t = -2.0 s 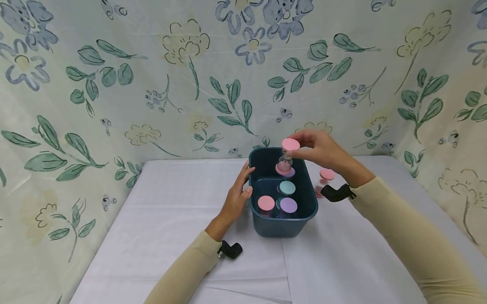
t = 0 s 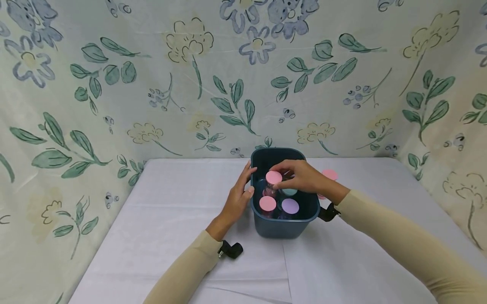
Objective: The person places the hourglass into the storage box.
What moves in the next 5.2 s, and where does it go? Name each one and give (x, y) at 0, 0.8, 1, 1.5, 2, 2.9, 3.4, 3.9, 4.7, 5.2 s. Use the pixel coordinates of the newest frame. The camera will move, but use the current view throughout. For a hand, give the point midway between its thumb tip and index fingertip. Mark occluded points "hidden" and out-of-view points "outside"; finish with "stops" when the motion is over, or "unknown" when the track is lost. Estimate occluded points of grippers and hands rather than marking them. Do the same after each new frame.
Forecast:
right hand: (276, 180) (275, 185) (275, 187) (273, 188) (274, 185) (294, 168) (311, 161) (329, 158) (337, 166) (338, 171)

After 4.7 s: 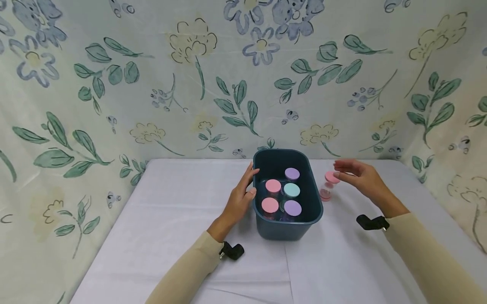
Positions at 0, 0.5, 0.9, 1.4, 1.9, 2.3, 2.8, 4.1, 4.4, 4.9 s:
pink hourglass: (329, 186) (332, 185) (333, 186) (333, 186) (331, 186) (330, 185) (328, 185) (331, 176) (333, 174) (334, 171)
right hand: (340, 168) (341, 173) (340, 175) (339, 176) (337, 177) (336, 177) (336, 177) (338, 167) (338, 165) (340, 162)

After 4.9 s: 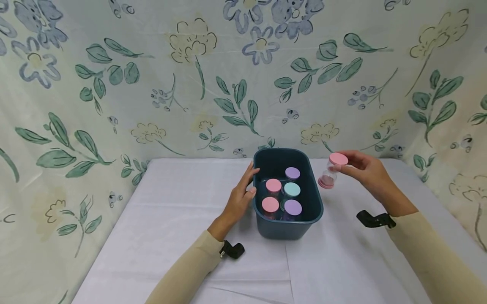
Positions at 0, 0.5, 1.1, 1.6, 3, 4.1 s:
pink hourglass: (332, 171) (333, 167) (329, 160) (323, 160) (300, 152) (282, 154)
right hand: (340, 161) (341, 156) (336, 149) (329, 149) (306, 140) (288, 144)

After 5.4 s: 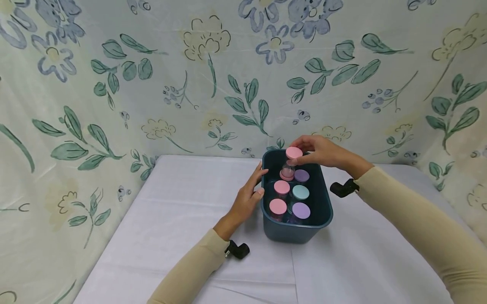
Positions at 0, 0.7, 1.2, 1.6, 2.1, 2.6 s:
pink hourglass: (290, 164) (287, 167) (286, 172) (285, 173) (284, 175) (284, 177)
right hand: (296, 155) (292, 159) (290, 166) (289, 169) (288, 172) (288, 174)

